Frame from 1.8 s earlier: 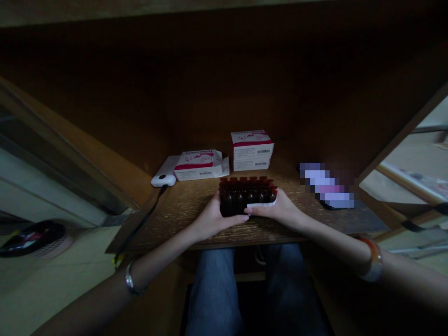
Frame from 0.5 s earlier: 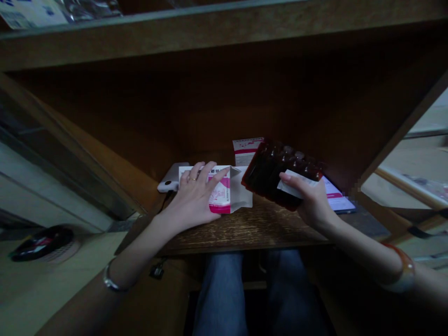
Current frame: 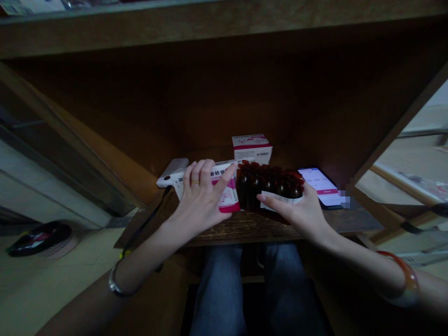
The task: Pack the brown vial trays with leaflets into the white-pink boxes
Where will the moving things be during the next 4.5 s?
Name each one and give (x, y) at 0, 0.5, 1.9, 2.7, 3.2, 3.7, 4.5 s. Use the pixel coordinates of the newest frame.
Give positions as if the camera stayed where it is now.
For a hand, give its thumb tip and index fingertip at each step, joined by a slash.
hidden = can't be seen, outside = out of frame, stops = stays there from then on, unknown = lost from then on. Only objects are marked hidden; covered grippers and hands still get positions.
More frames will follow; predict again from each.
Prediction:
white-pink medicine box: (209, 187) (217, 190) (229, 194) stops
left hand: (229, 203)/(236, 165) (237, 207)/(247, 166) (248, 213)/(259, 192) (246, 213)/(258, 188) (246, 213)/(258, 188) (247, 212)/(259, 187) (250, 217)/(264, 194)
right hand: (257, 194)/(270, 182) (261, 190)/(264, 175) (259, 199)/(268, 174) (259, 202)/(276, 179) (259, 200)/(274, 189) (266, 201)/(263, 192) (255, 204)/(262, 187)

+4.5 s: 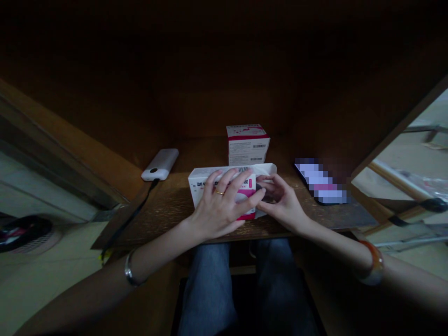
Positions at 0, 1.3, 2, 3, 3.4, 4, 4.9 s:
right hand: (251, 201)/(258, 183) (255, 205)/(254, 187) (269, 211)/(286, 220) (277, 195)/(271, 190) (266, 213)/(258, 193) (259, 213)/(255, 198) (261, 219)/(248, 183)

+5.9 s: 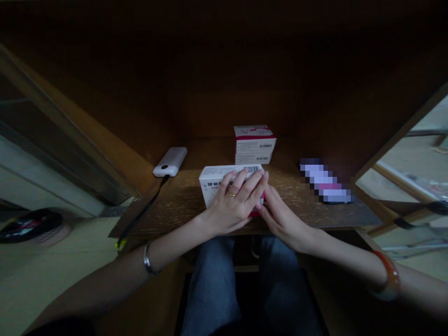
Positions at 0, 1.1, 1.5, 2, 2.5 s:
white-pink medicine box: (232, 189) (249, 140) (252, 128) (253, 127) (256, 127)
left hand: (256, 209)/(267, 178) (252, 162)/(227, 137) (247, 122)/(247, 128) unknown
right hand: (256, 205)/(253, 173) (273, 143)/(265, 130) (269, 116)/(264, 120) (275, 114)/(263, 120) (270, 126)/(263, 127)

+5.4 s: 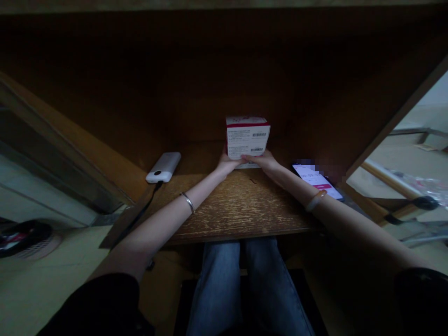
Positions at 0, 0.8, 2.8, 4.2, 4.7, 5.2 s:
white-pink medicine box: (248, 150) (244, 163) stops
white-pink medicine box: (247, 164) (243, 177) stops
left hand: (248, 160)/(238, 144) (229, 192)/(205, 158) unknown
right hand: (243, 156)/(245, 144) (248, 185)/(254, 162) unknown

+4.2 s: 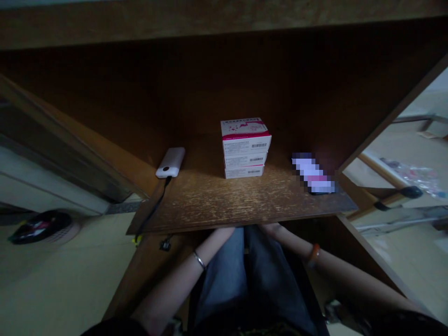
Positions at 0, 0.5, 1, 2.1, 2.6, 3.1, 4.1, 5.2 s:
right hand: (246, 221)/(243, 213) (199, 316)/(192, 264) (232, 252)/(229, 236) (243, 212)/(245, 197) (233, 210)/(233, 208) unknown

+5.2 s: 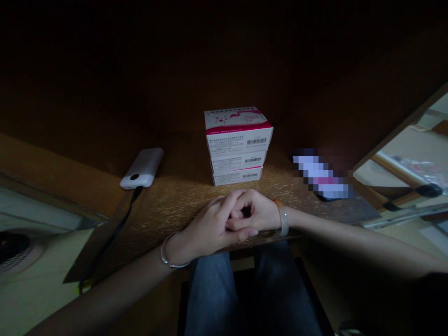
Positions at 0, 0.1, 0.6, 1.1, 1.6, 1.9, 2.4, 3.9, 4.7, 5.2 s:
white-pink medicine box: (238, 132) (238, 132) (238, 132) (238, 132) (238, 131) (236, 123) (220, 132) (224, 178) (228, 178) (227, 175)
left hand: (257, 235)/(251, 195) (253, 232)/(249, 192) (217, 175)/(199, 148) (221, 159)/(199, 116) (226, 172)/(208, 128) (227, 191)/(197, 145) (196, 172)/(192, 164) (202, 193)/(197, 168) (202, 188)/(199, 161) (212, 176)/(197, 153)
right hand: (226, 230)/(247, 227) (224, 226)/(249, 223) (244, 171)/(254, 187) (250, 158)/(276, 116) (248, 157)/(251, 127) (263, 171)/(261, 139) (264, 179)/(269, 155) (265, 175)/(249, 173) (269, 177)/(256, 155) (269, 178)/(257, 152)

